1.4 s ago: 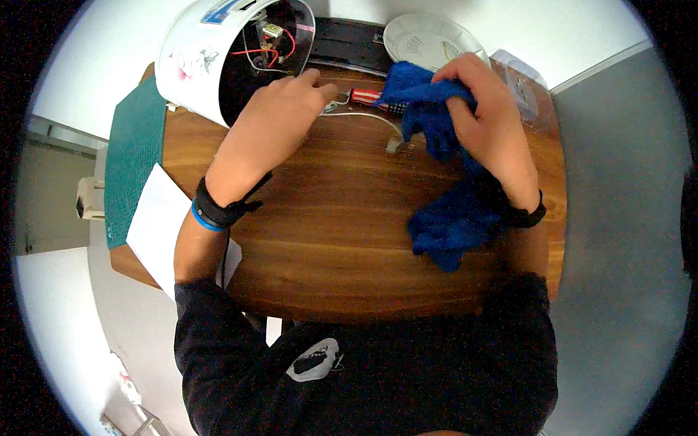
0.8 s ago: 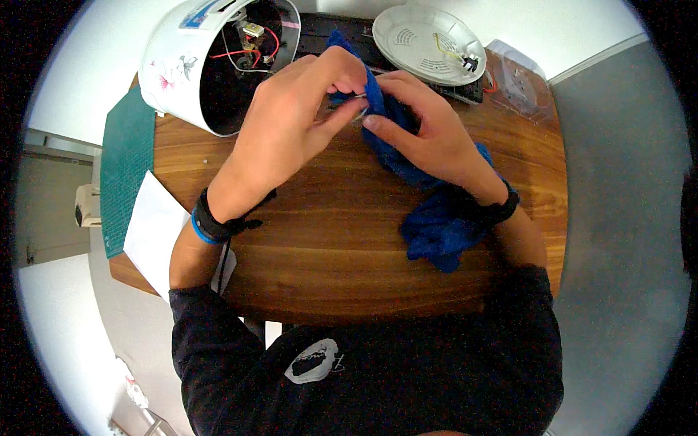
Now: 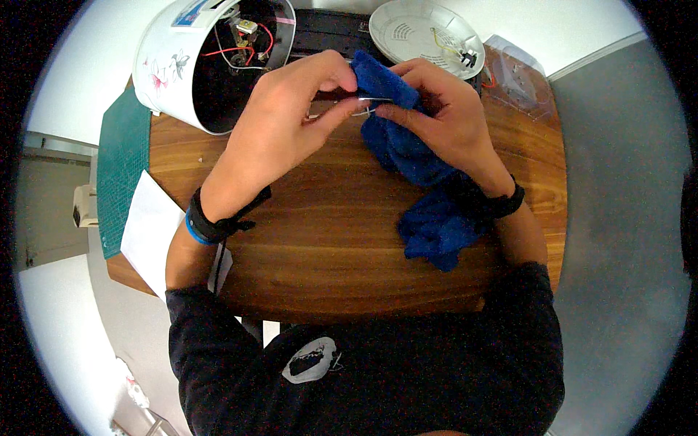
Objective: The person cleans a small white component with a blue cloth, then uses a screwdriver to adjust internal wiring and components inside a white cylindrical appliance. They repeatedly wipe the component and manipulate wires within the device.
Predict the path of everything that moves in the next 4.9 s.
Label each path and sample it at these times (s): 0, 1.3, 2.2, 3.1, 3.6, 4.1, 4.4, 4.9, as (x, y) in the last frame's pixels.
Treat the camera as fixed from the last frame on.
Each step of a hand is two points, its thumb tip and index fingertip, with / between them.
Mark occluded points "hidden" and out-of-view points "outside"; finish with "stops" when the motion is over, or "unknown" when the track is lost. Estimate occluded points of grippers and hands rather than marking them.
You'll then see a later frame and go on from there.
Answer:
small metal plate with white wires: (365, 101) hidden (354, 72) (362, 93) (363, 85) (365, 88) (365, 87) (359, 90)
left hand: (355, 97)/(349, 81) (358, 108)/(360, 87) (343, 83)/(343, 66) (351, 106)/(357, 90) (335, 99)/(346, 70) (357, 98)/(355, 81) (350, 98)/(349, 82) (347, 91)/(353, 72)
right hand: (382, 118)/(376, 82) (391, 103)/(386, 81) (416, 72)/(413, 47) (400, 87)/(391, 64) (410, 86)/(413, 52) (388, 99)/(387, 78) (393, 99)/(389, 79) (393, 95)/(395, 69)

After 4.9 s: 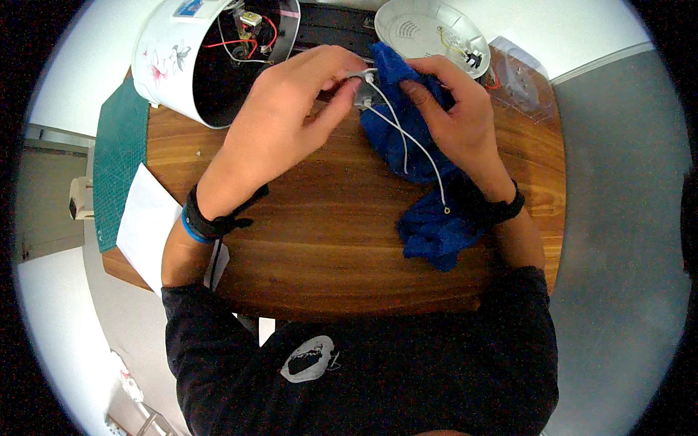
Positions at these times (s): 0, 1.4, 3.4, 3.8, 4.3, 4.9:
small metal plate with white wires: (365, 86) (371, 80) (369, 81) (360, 80) (345, 93) (378, 87)
left hand: (353, 87)/(360, 68) (353, 107)/(376, 61) (358, 109)/(376, 49) (355, 102)/(377, 44) (358, 121)/(380, 50) (363, 114)/(376, 65)
right hand: (399, 92)/(401, 67) (394, 115)/(386, 92) (390, 115)/(386, 86) (409, 85)/(406, 61) (387, 119)/(379, 104) (392, 103)/(399, 85)

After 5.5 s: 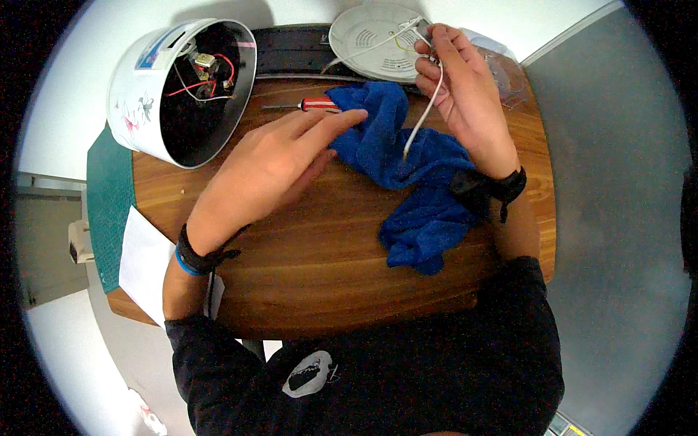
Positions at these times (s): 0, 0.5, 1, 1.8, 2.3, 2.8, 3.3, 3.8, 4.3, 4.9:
blue cloth: (428, 163) (428, 163) (428, 163) (428, 163) (428, 163) (428, 163) (428, 163) (428, 163) (406, 199) (396, 189)
small metal plate with white wires: (426, 36) (365, 77) (349, 93) (361, 111) (437, 29) (474, 62) (480, 68) (489, 76) stops
left hand: (322, 154)/(358, 111) (317, 125)/(327, 76) (325, 140)/(349, 102) (328, 165)/(347, 137) (319, 153)/(349, 130) (316, 165)/(337, 144) (308, 156)/(331, 127) (227, 76)/(224, 27) (208, 77)/(221, 45) (208, 75)/(220, 45)
right hand: (434, 35)/(424, 27) (366, 93)/(351, 78) (360, 108)/(336, 82) (352, 123)/(352, 105) (436, 45)/(433, 31) (476, 62)/(479, 53) (466, 79)/(461, 40) (399, 135)/(389, 106) (368, 162)/(369, 135) (330, 102)/(330, 87)

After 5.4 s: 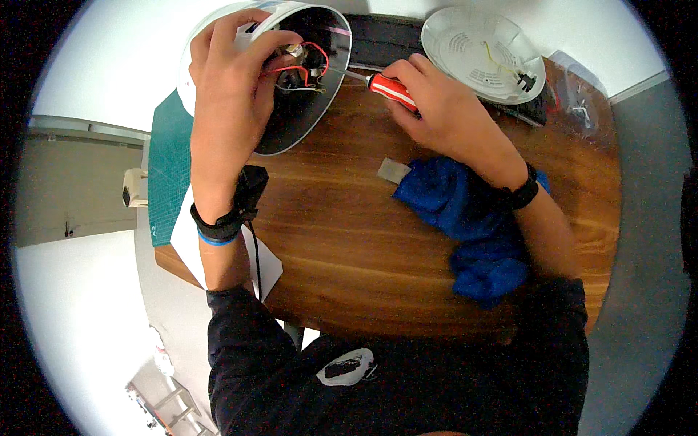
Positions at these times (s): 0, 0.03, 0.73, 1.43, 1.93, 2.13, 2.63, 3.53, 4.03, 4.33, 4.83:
white cylindrical cooker body: (267, 74) (268, 74) (271, 72) (266, 73) (251, 81) (246, 85) (250, 81) (251, 83) (259, 80) stops
red and white striped screwdriver: (382, 85) (380, 85) (380, 58) (373, 67) (368, 73) (366, 76) (364, 77) (361, 78) (366, 70) (368, 79) (365, 85)
left hand: (274, 56)/(299, 32) (274, 56)/(298, 32) (275, 58)/(287, 33) (269, 58)/(284, 34) (231, 67)/(243, 59) (241, 61)/(229, 53) (250, 105)/(244, 42) (260, 74)/(270, 5) (232, 73)/(273, 10) (221, 72)/(251, 12) (250, 80)/(252, 14)
right hand: (392, 101)/(391, 77) (391, 102)/(390, 76) (388, 78)/(389, 53) (387, 87)/(385, 60) (392, 88)/(387, 58) (392, 89)/(387, 60) (391, 88)/(387, 62) (394, 87)/(388, 62) (394, 81)/(390, 58) (391, 89)/(388, 66) (389, 97)/(388, 74)

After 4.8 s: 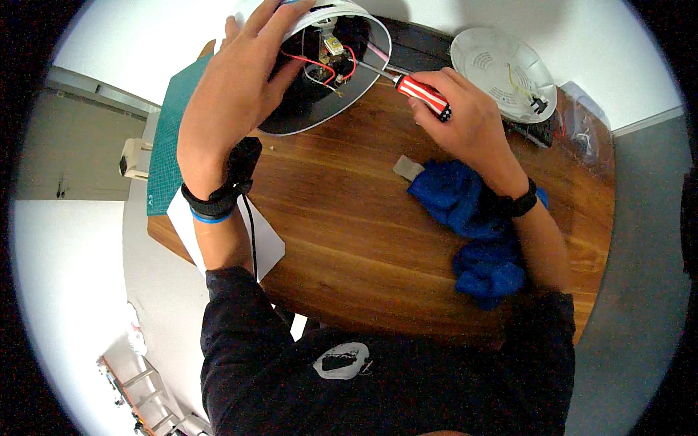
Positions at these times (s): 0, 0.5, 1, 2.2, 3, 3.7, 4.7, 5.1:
white cylindrical cooker body: (308, 62) (312, 64) (297, 63) (298, 62) (309, 51) (299, 31) (271, 78) (300, 69)
red and white striped screwdriver: (402, 83) (404, 85) (400, 93) (399, 75) (410, 72) (399, 68) (373, 102) (379, 96)
left hand: (294, 58)/outside (299, 56)/outside (296, 44)/(305, 7) (279, 39)/(306, 7) (289, 35)/outside (237, 23)/outside (229, 119)/(203, 62) (253, 129)/(219, 59)
right hand: (415, 101)/(417, 80) (416, 103)/(417, 83) (412, 108)/(413, 88) (411, 97)/(413, 72) (420, 91)/(423, 68) (411, 88)/(412, 63) (390, 117)/(383, 92) (396, 110)/(390, 88)

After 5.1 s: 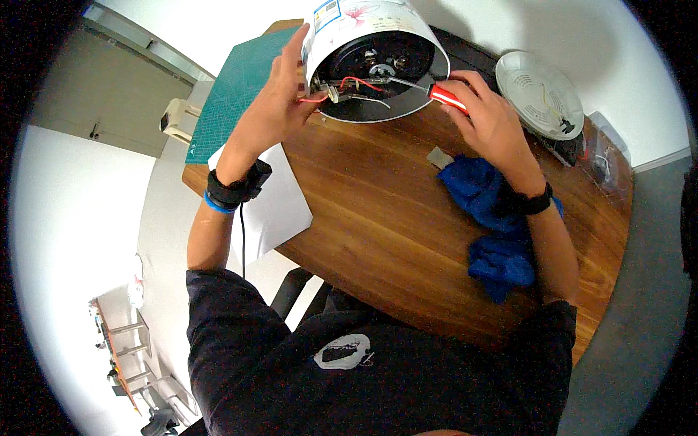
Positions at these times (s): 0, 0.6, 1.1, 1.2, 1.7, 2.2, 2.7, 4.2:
white cylindrical cooker body: (374, 57) (363, 57) (369, 54) (369, 55) (362, 55) (354, 56) stops
red and white striped screwdriver: (434, 93) (382, 100) (362, 88) (373, 88) (339, 75) (327, 68) (330, 75) (332, 82)
left hand: (322, 98)/(310, 31) (304, 99)/(302, 40) (314, 81)/(308, 25) (317, 84)/(310, 27) (322, 80)/(304, 33) (308, 74)/(296, 38) (299, 80)/(294, 43) (297, 87)/(289, 48)
right hand: (446, 107)/(444, 88) (410, 113)/(400, 98) (386, 104)/(376, 85) (397, 106)/(389, 83) (370, 97)/(353, 73) (356, 85)/(342, 68) (355, 91)/(345, 72) (350, 96)/(347, 77)

